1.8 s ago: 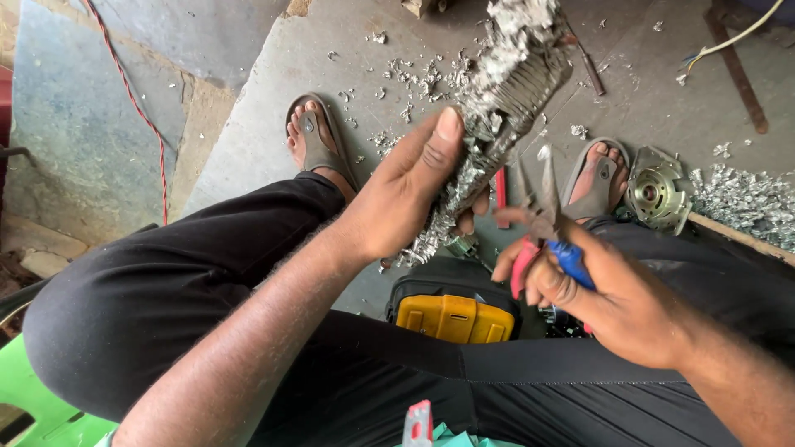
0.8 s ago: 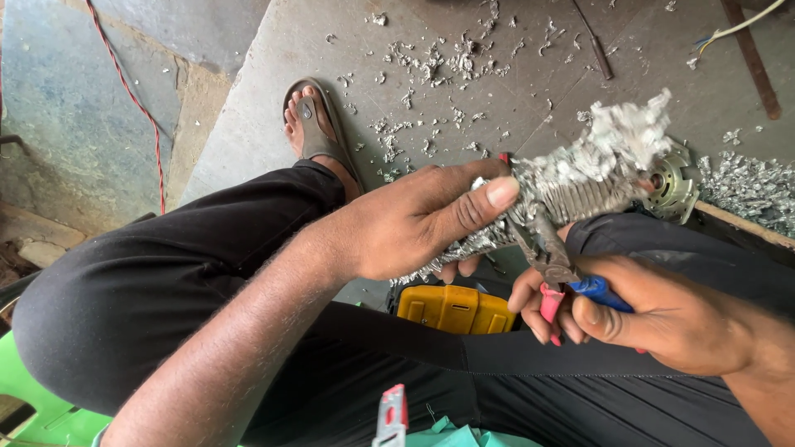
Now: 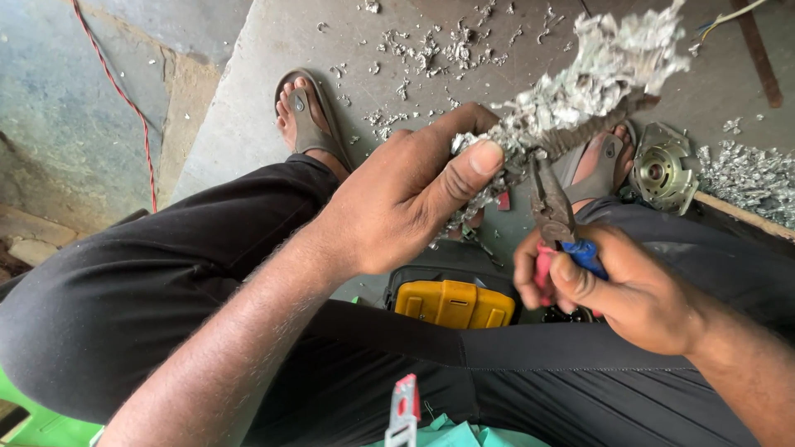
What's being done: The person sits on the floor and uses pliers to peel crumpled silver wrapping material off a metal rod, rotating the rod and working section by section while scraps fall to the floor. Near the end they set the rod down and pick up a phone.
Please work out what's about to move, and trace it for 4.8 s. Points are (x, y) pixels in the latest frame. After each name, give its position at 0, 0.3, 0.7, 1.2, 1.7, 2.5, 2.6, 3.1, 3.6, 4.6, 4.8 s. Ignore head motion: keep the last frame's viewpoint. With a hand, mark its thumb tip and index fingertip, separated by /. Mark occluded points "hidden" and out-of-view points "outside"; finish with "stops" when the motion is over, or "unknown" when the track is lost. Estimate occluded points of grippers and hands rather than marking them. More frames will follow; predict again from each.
metal tubing with crumpled silver fins: (547, 124) (547, 121) (565, 142) (574, 139) (576, 161) (511, 132) (479, 132) (483, 113) (525, 109) (515, 144) (520, 140)
red and blue handled pliers: (558, 231) (547, 243) (554, 254) (558, 254) (564, 265) (601, 191) (614, 184) (619, 178) (558, 224) (540, 223) (533, 219)
left hand: (491, 155)/(495, 130) (497, 156)/(497, 131) (505, 178)/(511, 145) (504, 181)/(509, 140) (518, 200)/(504, 179) (505, 150)/(477, 113) (479, 171)/(479, 79) (446, 202)/(463, 81) (496, 213)/(485, 125) (479, 214)/(480, 125) (486, 211)/(486, 122)
right hand: (553, 264)/(527, 276) (553, 287)/(516, 274) (565, 297)/(545, 307) (565, 293)/(545, 300) (562, 306)/(556, 312) (588, 211)/(617, 205) (596, 211)/(625, 206) (598, 217)/(566, 200) (554, 264)/(521, 250) (554, 254)/(500, 249) (537, 249)/(503, 259)

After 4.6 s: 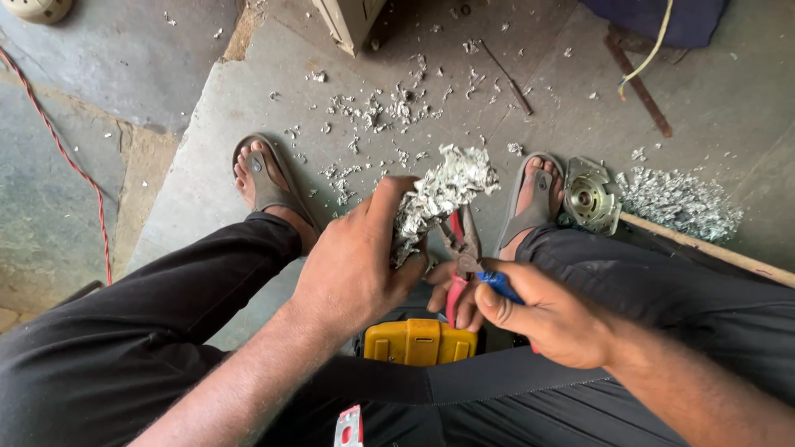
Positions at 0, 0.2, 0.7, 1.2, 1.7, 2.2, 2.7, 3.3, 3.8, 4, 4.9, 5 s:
metal tubing with crumpled silver fins: (437, 199) (440, 194) (422, 186) (431, 182) (441, 187) (450, 186) (401, 217) (377, 165) (415, 181) (414, 183) (439, 209) (442, 215)
red and blue handled pliers: (467, 264) (463, 261) (456, 247) (466, 246) (474, 252) (482, 256) (476, 244) (490, 247) (459, 264) (457, 272) (470, 296) (474, 301)
left hand: (415, 261)/(405, 185) (420, 258)/(409, 183) (431, 245)/(399, 173) (431, 255)/(406, 173) (430, 259)/(413, 173) (410, 247)/(420, 160) (307, 228)/(379, 191) (343, 248)/(331, 153) (399, 265)/(378, 173) (402, 266)/(380, 172) (409, 286)/(418, 187) (403, 293)/(421, 193)
right hand: (478, 292)/(439, 291) (466, 288)/(444, 299) (452, 285)/(435, 270) (455, 277)/(444, 279) (443, 301)/(476, 294) (446, 306)/(486, 301) (495, 265)/(497, 240) (470, 291)/(476, 288) (477, 325)/(433, 284) (488, 336)/(432, 301) (516, 359)/(449, 334) (518, 359)/(459, 337)

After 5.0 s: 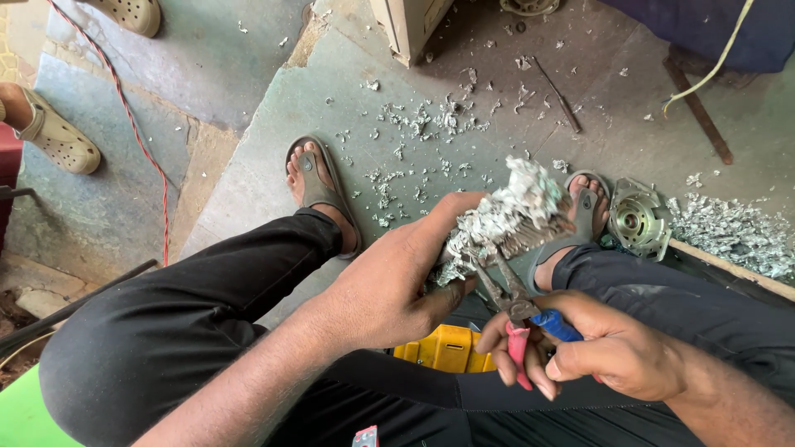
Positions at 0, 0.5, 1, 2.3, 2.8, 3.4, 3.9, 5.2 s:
metal tubing with crumpled silver fins: (501, 221) (503, 234) (491, 219) (466, 169) (481, 220) (507, 234) (502, 231) (450, 210)
red and blue handled pliers: (520, 309) (515, 311) (509, 293) (563, 259) (516, 288) (521, 307) (530, 296) (521, 231)
left hand: (456, 292)/(482, 198) (444, 300)/(478, 202) (449, 278)/(456, 194) (444, 243)/(409, 196) (456, 279)/(440, 217) (464, 288)/(458, 227) (460, 282)/(453, 224) (449, 272)/(422, 186)
right hand: (564, 370)/(503, 343) (542, 367)/(513, 353) (505, 317)/(506, 329) (543, 289)/(522, 272) (523, 311)/(477, 302) (530, 323)/(496, 345) (527, 317)/(520, 343) (512, 250)/(525, 248)

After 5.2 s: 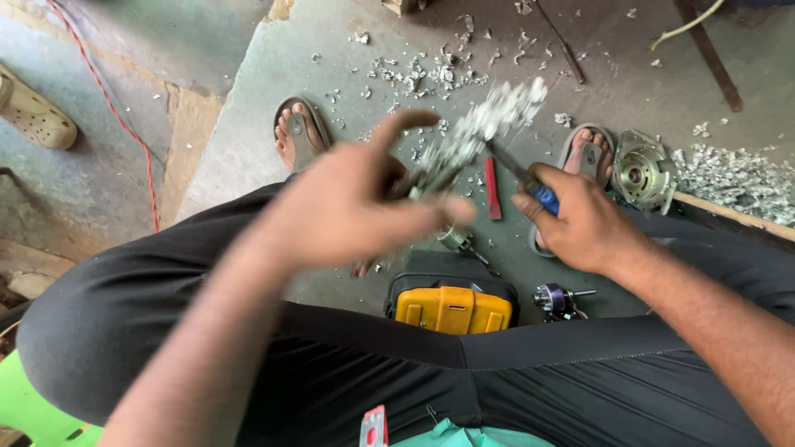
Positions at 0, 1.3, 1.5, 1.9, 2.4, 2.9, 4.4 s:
metal tubing with crumpled silver fins: (453, 151) (443, 140) (422, 115) (377, 139) (349, 125) (356, 143) (448, 154)
red and blue handled pliers: (527, 181) (455, 305) (497, 233) (488, 267) (483, 279) (482, 295) (492, 282)
left hand: (455, 216)/(422, 129) (470, 164)/(438, 140) (453, 135)/(436, 51) (396, 145)/(388, 108) (352, 98)/(347, 76) (337, 101)/(346, 78) (489, 207)/(484, 148)
right hand: (517, 201)/(530, 200) (492, 308)/(473, 285) (512, 253)/(510, 211) (500, 301)/(484, 268) (498, 311)/(501, 286) (497, 325)/(486, 290) (499, 309)/(513, 294)

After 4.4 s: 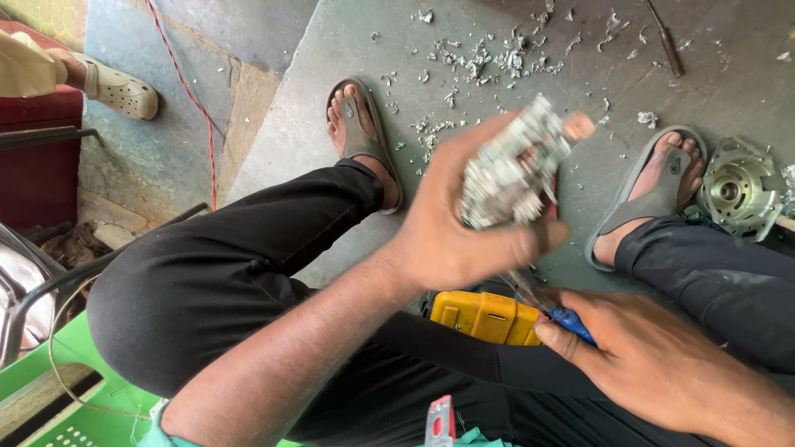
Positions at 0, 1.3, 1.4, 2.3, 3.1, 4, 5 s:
metal tubing with crumpled silver fins: (512, 174) (483, 182) (483, 198) (615, 208) (642, 128) (600, 159) (555, 135)
red and blue handled pliers: (542, 302) (544, 309) (543, 309) (652, 309) (702, 177) (583, 268) (635, 241)
left hand: (553, 241)/(555, 171) (553, 116)/outside (566, 119)/(544, 50) (574, 128)/(555, 82) (559, 273)/(524, 222) (532, 278)/(569, 210) (512, 250)/(551, 196)
right hand: (546, 335)/(563, 317) (533, 327)/(535, 293) (535, 330)/(537, 299) (624, 329)/(606, 324) (669, 188)/(695, 181) (639, 294)/(599, 241) (637, 275)/(634, 245)

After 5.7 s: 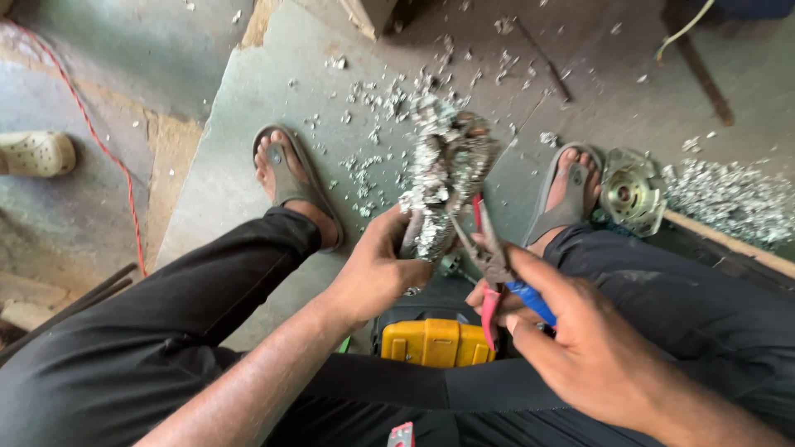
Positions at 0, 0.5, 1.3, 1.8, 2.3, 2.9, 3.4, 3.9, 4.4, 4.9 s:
metal tubing with crumpled silver fins: (441, 174) (440, 166) (445, 178) (434, 158) (431, 159) (423, 165) (452, 174) (461, 184) (467, 180) (453, 192)
red and blue handled pliers: (494, 267) (502, 263) (515, 251) (499, 257) (484, 247) (468, 235) (478, 247) (490, 250) (492, 253) (477, 256)
left hand: (427, 272)/(447, 230) (440, 253)/(439, 214) (457, 262)/(452, 212) (444, 244)/(432, 189) (447, 238)/(434, 179) (426, 230)/(393, 163) (408, 227)/(401, 162) (413, 239)/(409, 177) (422, 246)/(411, 179) (436, 245)/(421, 161)
right hand: (509, 319)/(477, 260) (533, 304)/(533, 267) (528, 287)/(512, 277) (511, 293)/(507, 304) (510, 311)/(479, 293) (517, 313)/(467, 279) (518, 323)/(475, 300) (511, 304)/(508, 309) (520, 278)/(481, 304) (497, 296)/(460, 296)

